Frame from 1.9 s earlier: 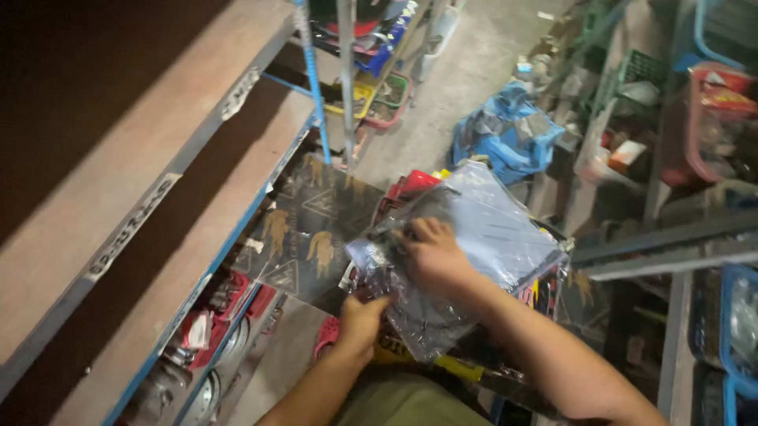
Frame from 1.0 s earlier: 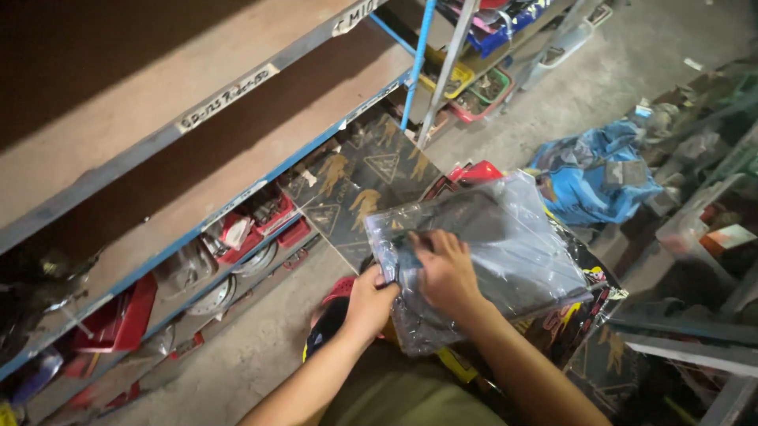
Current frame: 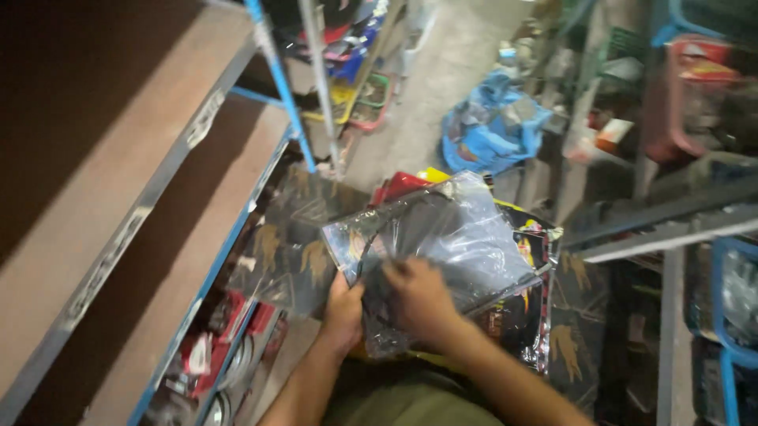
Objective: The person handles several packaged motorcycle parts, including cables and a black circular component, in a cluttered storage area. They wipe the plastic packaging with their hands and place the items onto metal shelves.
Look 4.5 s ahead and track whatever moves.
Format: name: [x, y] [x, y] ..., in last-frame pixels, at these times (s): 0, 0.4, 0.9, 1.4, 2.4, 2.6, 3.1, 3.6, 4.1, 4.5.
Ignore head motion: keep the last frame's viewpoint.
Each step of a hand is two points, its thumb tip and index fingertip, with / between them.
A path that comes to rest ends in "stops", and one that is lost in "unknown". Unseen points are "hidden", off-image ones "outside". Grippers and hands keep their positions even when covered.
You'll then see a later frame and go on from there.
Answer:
black motorcycle cable packet with clear back: [429, 260] [435, 266] [441, 266] [440, 268] [441, 265] [434, 275] [438, 270] [443, 273] stops
small dark blue-grey wiping cloth: [381, 282] [469, 264] [471, 258] [450, 266] [356, 259] [414, 209] [385, 299] [466, 318] [462, 236] [374, 263]
left hand: [368, 280]/[365, 258] [374, 273]/[379, 262] [376, 274]/[383, 265] [378, 277]/[380, 267] [371, 304]/[378, 286] [377, 304]/[379, 293] [333, 264]/[384, 274] [383, 289]/[388, 283] stops
right hand: [397, 293]/[381, 270] [477, 290]/[477, 272] [478, 282]/[480, 259] [467, 292]/[463, 263] [375, 281]/[355, 253] [430, 222]/[421, 202] [399, 339]/[380, 300] [465, 343]/[462, 321] [461, 261]/[468, 229] [398, 271]/[382, 254]

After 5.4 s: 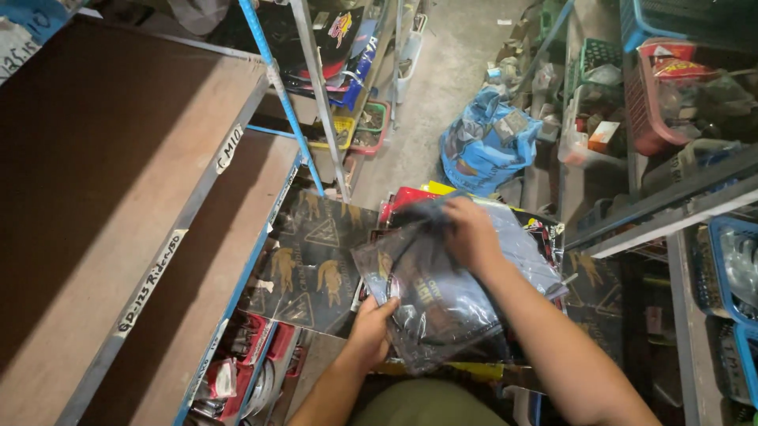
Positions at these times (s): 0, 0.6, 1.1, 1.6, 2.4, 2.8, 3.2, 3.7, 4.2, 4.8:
black motorcycle cable packet with clear back: [452, 282] [449, 280] [450, 279] [443, 280] [455, 279] [451, 279] [452, 272] [450, 273] [453, 279] [454, 252]
small dark blue-grey wiping cloth: [424, 217] [421, 297] [447, 308] [510, 268] [398, 265] [482, 216] [417, 314] [437, 333] [467, 226] [419, 290]
left hand: [394, 302]/[399, 292] [353, 283]/[398, 279] [386, 297]/[394, 294] [388, 298]/[396, 293] [396, 315]/[398, 298] [399, 309]/[399, 292] [393, 312]/[395, 297] [397, 306]/[398, 292] [404, 315]/[402, 284] [408, 300]/[417, 291]
right hand: [449, 227]/[442, 211] [437, 324]/[420, 298] [459, 335]/[446, 306] [519, 279]/[523, 268] [406, 268]/[399, 248] [489, 238]/[483, 216] [442, 333]/[427, 307] [461, 328]/[448, 309] [476, 232]/[471, 208] [454, 305]/[427, 287]

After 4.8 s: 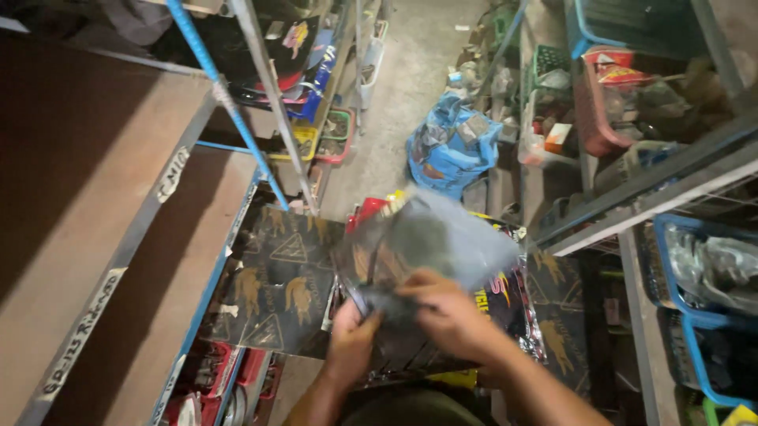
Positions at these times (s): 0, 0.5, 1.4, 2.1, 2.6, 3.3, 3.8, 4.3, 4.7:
black motorcycle cable packet with clear back: [424, 260] [448, 276] [451, 267] [447, 268] [434, 279] [437, 268] [394, 265] [371, 256] [353, 289]
small dark blue-grey wiping cloth: [388, 305] [468, 311] [363, 284] [377, 276] [507, 241] [474, 313] [485, 317] hidden hidden
left hand: [381, 314]/[389, 304] [402, 323]/[418, 301] [381, 319]/[359, 298] [387, 320]/[382, 307] [389, 316]/[388, 299] [385, 297]/[382, 277] [328, 284]/[328, 256] [211, 231]/[279, 190] [335, 346]/[323, 334]
right hand: [424, 318]/[396, 300] [477, 317]/[483, 306] [381, 291]/[369, 273] [396, 274]/[383, 258] [513, 272]/[509, 246] [488, 327]/[471, 310] [486, 338]/[484, 302] [467, 216]/[458, 225] [386, 223]/[386, 236]

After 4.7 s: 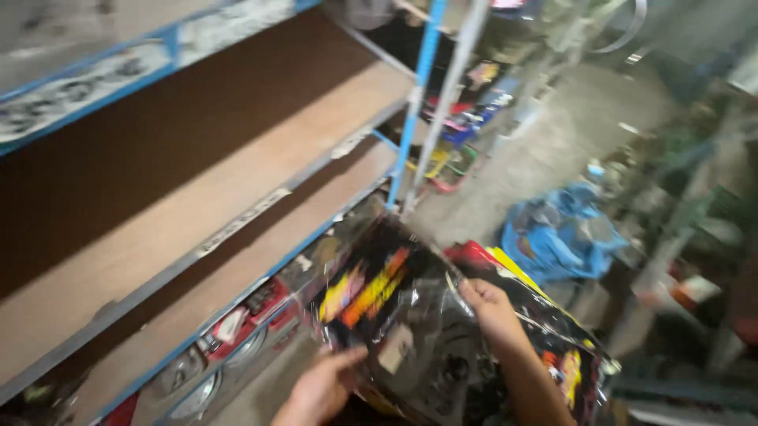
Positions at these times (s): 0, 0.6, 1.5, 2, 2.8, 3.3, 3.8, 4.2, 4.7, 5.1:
black motorcycle cable packet with clear back: [400, 319] [356, 223] [357, 197] [360, 209] [361, 224] [362, 228] [481, 316] [425, 307] [381, 310] [345, 236]
left hand: [355, 356]/[350, 338] [349, 286]/[358, 284] [337, 242]/[338, 241] [339, 256]/[339, 259] [363, 287]/[365, 290] [374, 282]/[378, 274] [432, 258]/[442, 244] [350, 229]/[366, 229] [349, 340]/[349, 305] [311, 296]/[314, 284]
right hand: [465, 284]/[457, 294] [424, 203]/[417, 197] [422, 197]/[417, 196] [427, 203]/[426, 201] [427, 205]/[423, 204] [466, 220]/[469, 210] [576, 292]/[612, 251] [513, 325]/[505, 299] [452, 286]/[447, 274] [403, 221]/[399, 214]

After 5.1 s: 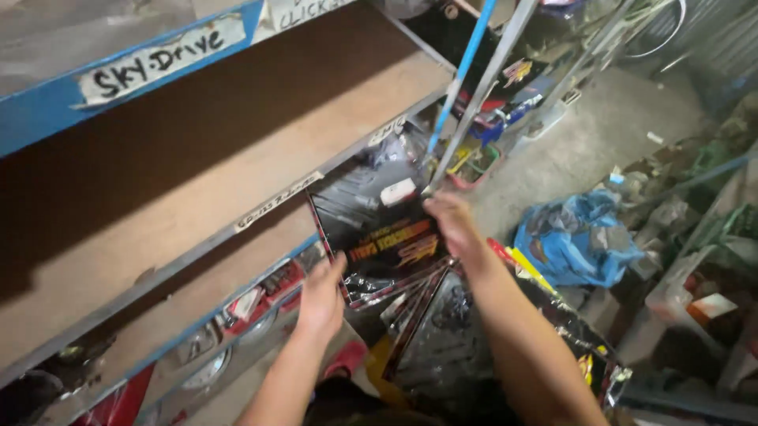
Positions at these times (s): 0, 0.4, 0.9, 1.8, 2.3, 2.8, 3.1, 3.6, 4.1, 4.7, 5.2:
black motorcycle cable packet with clear back: [379, 219] [382, 225] [378, 214] [374, 182] [360, 172] stops
black motorcycle cable packet with red border: [480, 343] [480, 343] [480, 343] [480, 343] [491, 363] [536, 382] [540, 393] [519, 372] [515, 365] [513, 367] [527, 373]
small dark blue-grey wiping cloth: hidden hidden hidden hidden hidden hidden [512, 361] [585, 352] [602, 342] [600, 355] [505, 361]
left hand: [339, 276]/[340, 266] [352, 288]/[351, 279] [354, 247]/[351, 251] [353, 233]/[359, 233] [415, 328]/[407, 307] [440, 313]/[439, 312] [450, 313]/[457, 312] [431, 307]/[443, 307] [432, 300]/[443, 303] [428, 311]/[438, 309] [430, 306]/[440, 303]
right hand: [431, 211]/[427, 204] [456, 236]/[440, 229] [430, 198]/[434, 195] [407, 194]/[410, 197] [477, 330]/[480, 316] [495, 412]/[545, 408] [465, 361]/[505, 347] [524, 343]/[543, 332] [564, 337]/[583, 329] [556, 360]/[572, 342] [465, 385]/[475, 359]

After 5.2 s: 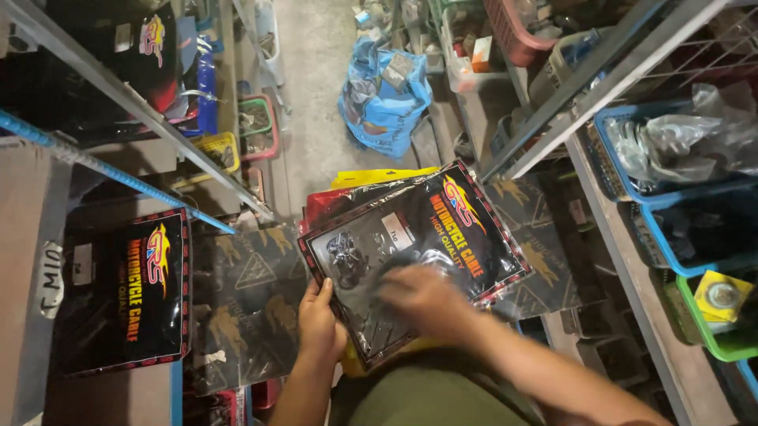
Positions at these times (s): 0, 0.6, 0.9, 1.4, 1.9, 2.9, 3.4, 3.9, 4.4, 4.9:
black motorcycle cable packet with red border: [412, 263] [395, 250] [391, 249] [392, 266] [401, 253] [402, 265] [404, 262] [407, 258] [401, 255] [400, 277]
small dark blue-grey wiping cloth: [388, 278] [370, 315] [460, 224] [427, 200] [316, 281] [433, 187] [465, 218] [395, 315] [317, 307] [393, 186]
left hand: [328, 282]/[333, 270] [305, 267]/[313, 252] [345, 299]/[341, 279] [351, 321]/[344, 291] [358, 332]/[352, 315] [363, 319]/[358, 300] [354, 309]/[361, 297] [350, 310]/[359, 299] [352, 331]/[351, 308] [356, 335]/[352, 315]
right hand: [400, 310]/[383, 289] [385, 319]/[369, 306] [455, 243]/[455, 222] [414, 221]/[408, 199] [337, 302]/[323, 285] [434, 200]/[427, 185] [467, 238]/[462, 218] [419, 321]/[399, 305] [342, 307]/[327, 293] [399, 196]/[397, 185]

